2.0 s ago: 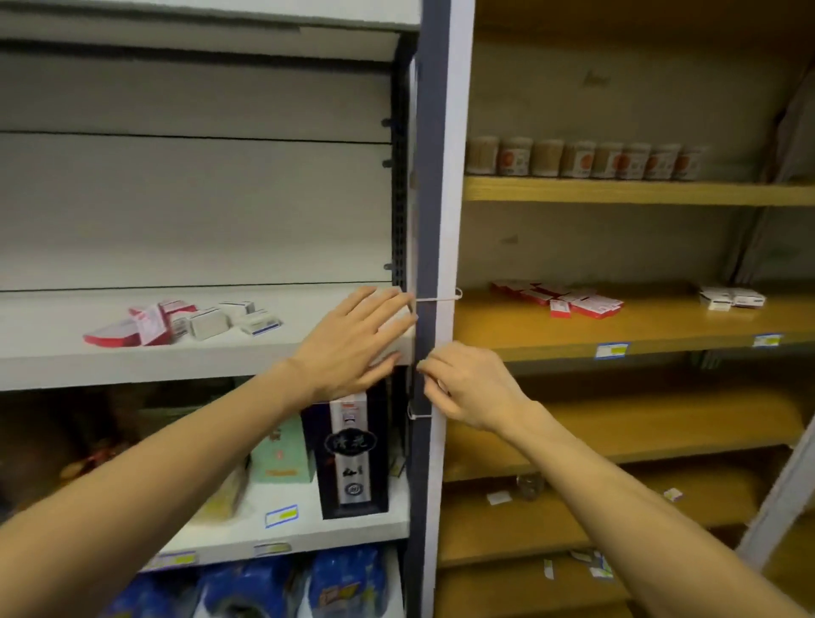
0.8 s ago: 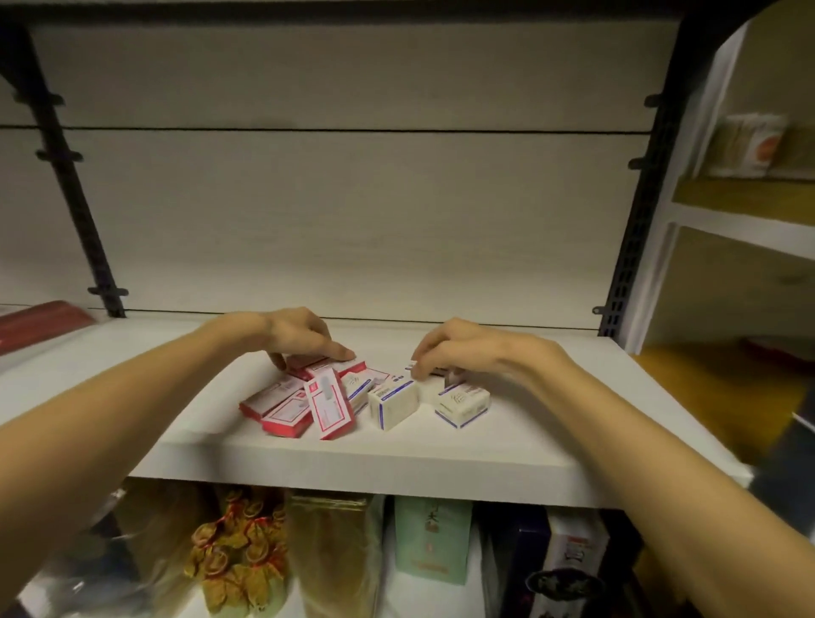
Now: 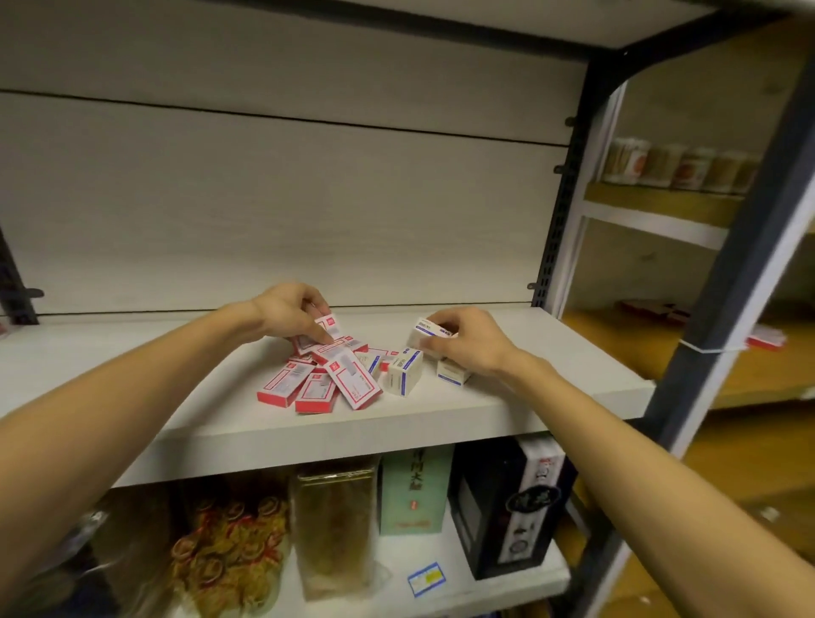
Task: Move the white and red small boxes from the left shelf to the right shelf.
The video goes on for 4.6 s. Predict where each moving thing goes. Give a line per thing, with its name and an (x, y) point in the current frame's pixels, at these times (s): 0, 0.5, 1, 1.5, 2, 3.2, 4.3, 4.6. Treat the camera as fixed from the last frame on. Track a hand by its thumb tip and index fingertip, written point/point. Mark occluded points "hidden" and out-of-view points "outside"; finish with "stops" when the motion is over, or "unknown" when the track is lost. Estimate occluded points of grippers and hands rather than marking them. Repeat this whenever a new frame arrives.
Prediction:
small red and white box: (318, 333) (469, 298) outside outside outside (805, 338) (799, 341) (798, 341)
small white box with blue stripe: (429, 334) (548, 339) outside outside outside outside stops
left hand: (329, 344)/(327, 323) (472, 319)/(470, 293) (808, 449)/(795, 404) outside outside outside/(793, 325) outside/(771, 334) outside
right hand: (423, 341)/(422, 339) (544, 338)/(541, 328) outside outside outside outside outside outside

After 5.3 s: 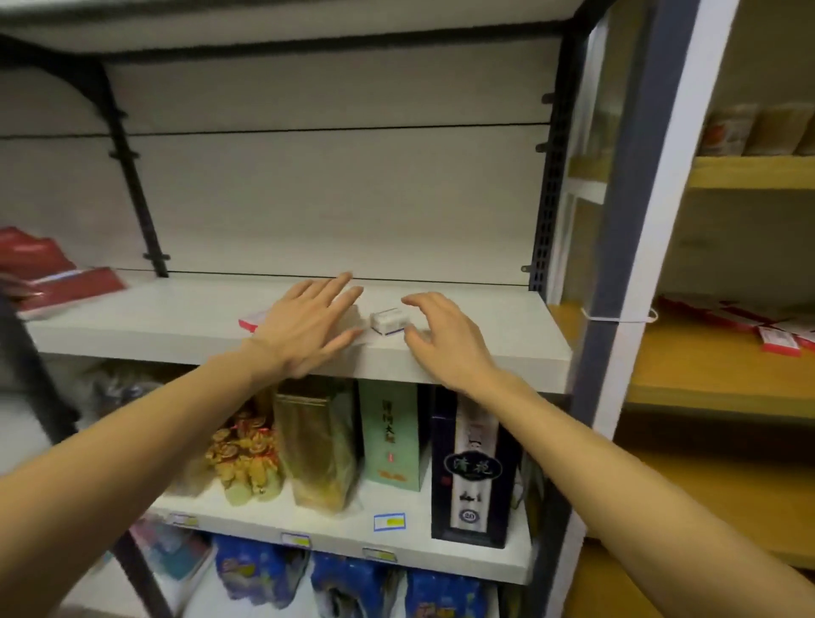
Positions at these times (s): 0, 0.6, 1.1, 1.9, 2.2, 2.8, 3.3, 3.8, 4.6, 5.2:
small red and white box: hidden (309, 299) (311, 298) (316, 265) (350, 264) (678, 385) outside outside outside outside
small white box with blue stripe: (341, 318) (341, 318) (345, 316) (354, 303) (393, 285) (798, 381) outside outside outside outside
left hand: (363, 324)/(358, 284) (311, 280)/(300, 282) (317, 295)/(314, 301) (319, 274)/(321, 261) (356, 272)/(358, 258) (699, 392)/(699, 359) outside outside outside outside
right hand: (409, 325)/(404, 299) (317, 290)/(354, 315) (313, 306)/(357, 315) (343, 314)/(351, 285) (384, 299)/(393, 265) (771, 390)/(812, 342) outside outside outside outside

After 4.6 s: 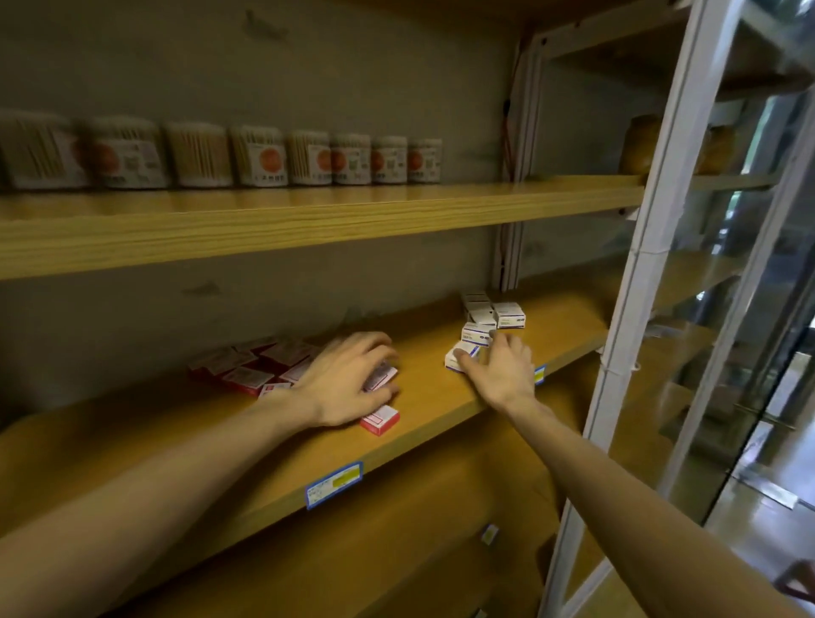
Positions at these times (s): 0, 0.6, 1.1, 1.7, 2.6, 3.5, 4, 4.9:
small red and white box: (379, 377) (400, 362) hidden hidden hidden hidden hidden hidden
small white box with blue stripe: (461, 356) (460, 339) stops
left hand: (400, 383)/(399, 352) (406, 348)/(385, 330) (334, 407)/(308, 364) outside unknown
right hand: (456, 347)/(492, 332) (465, 319)/(500, 310) (374, 348)/(404, 317) outside outside unknown

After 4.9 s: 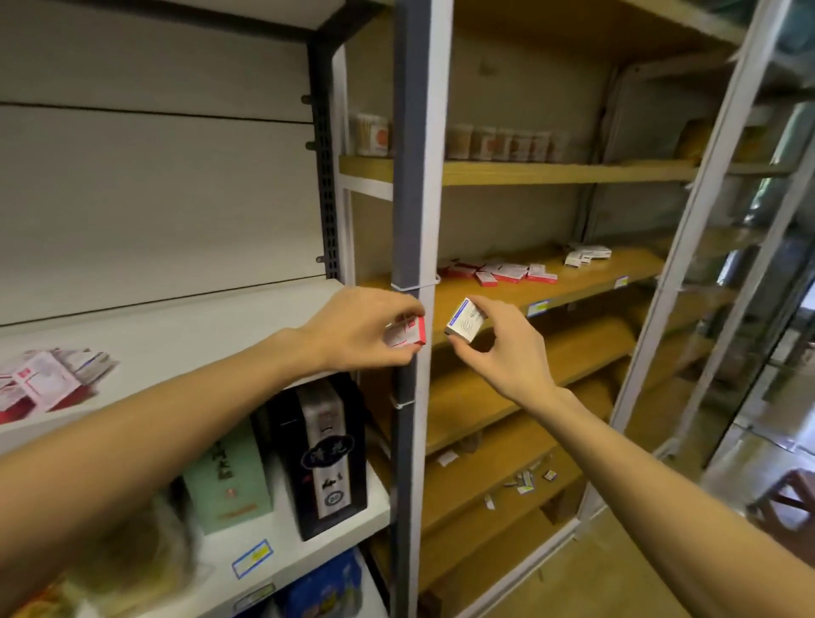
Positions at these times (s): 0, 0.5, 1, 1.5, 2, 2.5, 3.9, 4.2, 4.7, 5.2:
small red and white box: (406, 333) (529, 308) (544, 289) (542, 283) (554, 273) (550, 267) (542, 271) stops
small white box with blue stripe: (465, 320) (595, 317) (608, 292) (592, 268) (581, 265) (574, 258) stops
left hand: (419, 346)/(424, 317) (540, 318)/(544, 293) (555, 296)/(551, 274) (556, 284)/(552, 273) (567, 278)/(562, 256) (571, 268)/(551, 251) (381, 332)/(371, 280) (213, 363)/(191, 286) (11, 344)/(3, 308) (40, 340)/(41, 333)
right hand: (451, 336)/(469, 295) (580, 331)/(598, 296) (597, 297)/(612, 279) (581, 267)/(596, 259) (571, 266)/(593, 252) (565, 258)/(582, 244) (434, 333)/(438, 275) (286, 345)/(291, 274) (105, 320)/(109, 272) (70, 330)/(88, 337)

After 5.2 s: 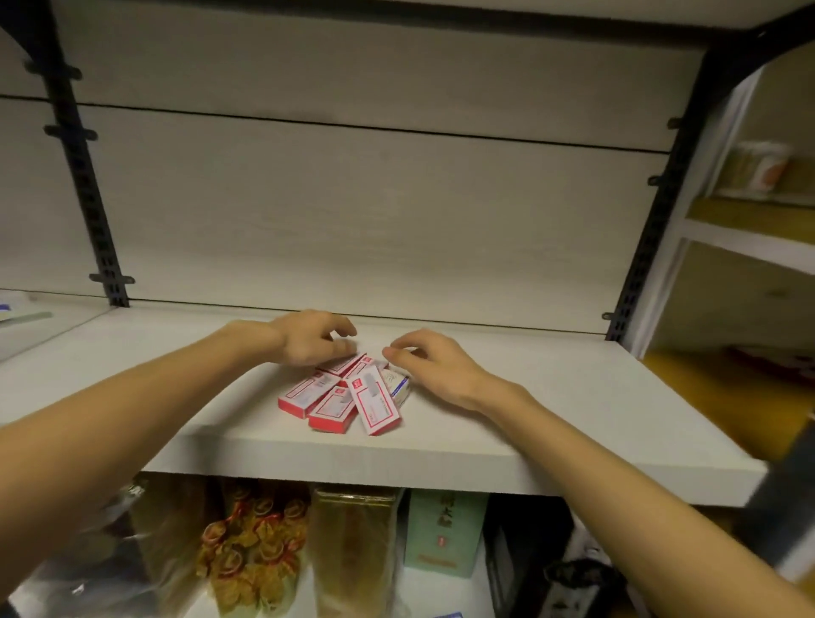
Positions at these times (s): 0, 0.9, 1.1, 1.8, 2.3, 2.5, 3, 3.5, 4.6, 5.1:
small red and white box: (340, 364) (332, 353) (331, 351) (582, 408) outside outside outside outside outside hidden
small red and white box: (373, 399) (392, 386) (400, 383) (747, 488) outside outside outside outside outside hidden
left hand: (356, 344)/(353, 333) (340, 365)/(349, 332) (331, 364)/(348, 323) (576, 416)/(599, 389) outside outside outside outside outside outside
right hand: (385, 347)/(388, 352) (376, 396)/(404, 368) (393, 388)/(412, 369) (722, 474)/(728, 463) outside outside outside outside outside outside

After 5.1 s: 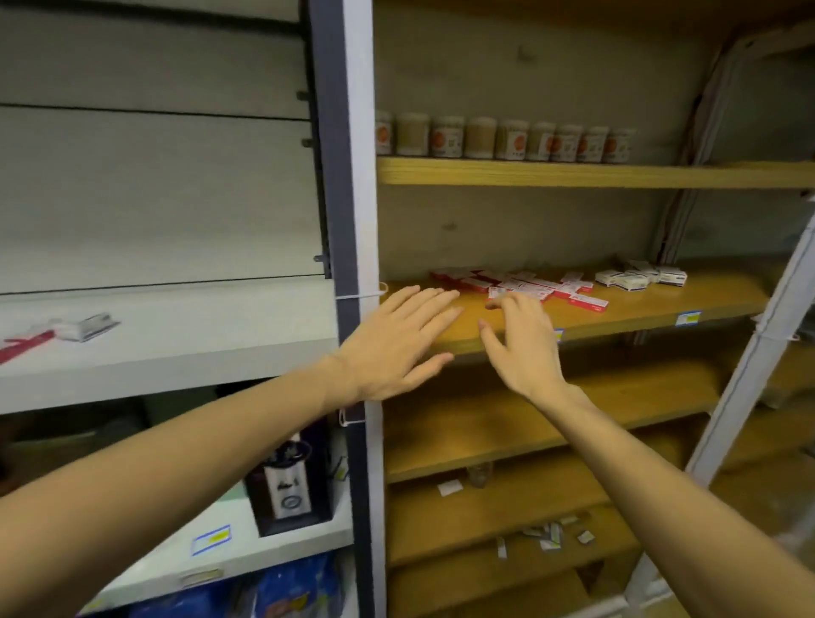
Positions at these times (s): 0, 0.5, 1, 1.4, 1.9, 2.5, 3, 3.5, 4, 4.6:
small red and white box: outside outside outside outside outside outside outside (273, 375) (484, 358) (551, 318)
small white box with blue stripe: (87, 327) (87, 327) (87, 327) (88, 327) (90, 326) (93, 325) (104, 303) (410, 370) (602, 392) (661, 336)
left hand: (453, 350)/(456, 305) (82, 333)/(80, 295) outside outside outside outside (0, 290)/outside (311, 374)/(311, 341) (503, 331)/(493, 313) (568, 303)/(556, 292)
right hand: (481, 319)/(487, 307) (191, 336)/(194, 306) (45, 332)/(77, 284) (42, 337)/(82, 298) (44, 333)/(81, 298) (42, 336)/(93, 302) (49, 317)/(99, 271) (370, 388)/(416, 340) (576, 402)/(620, 364) (640, 330)/(679, 324)

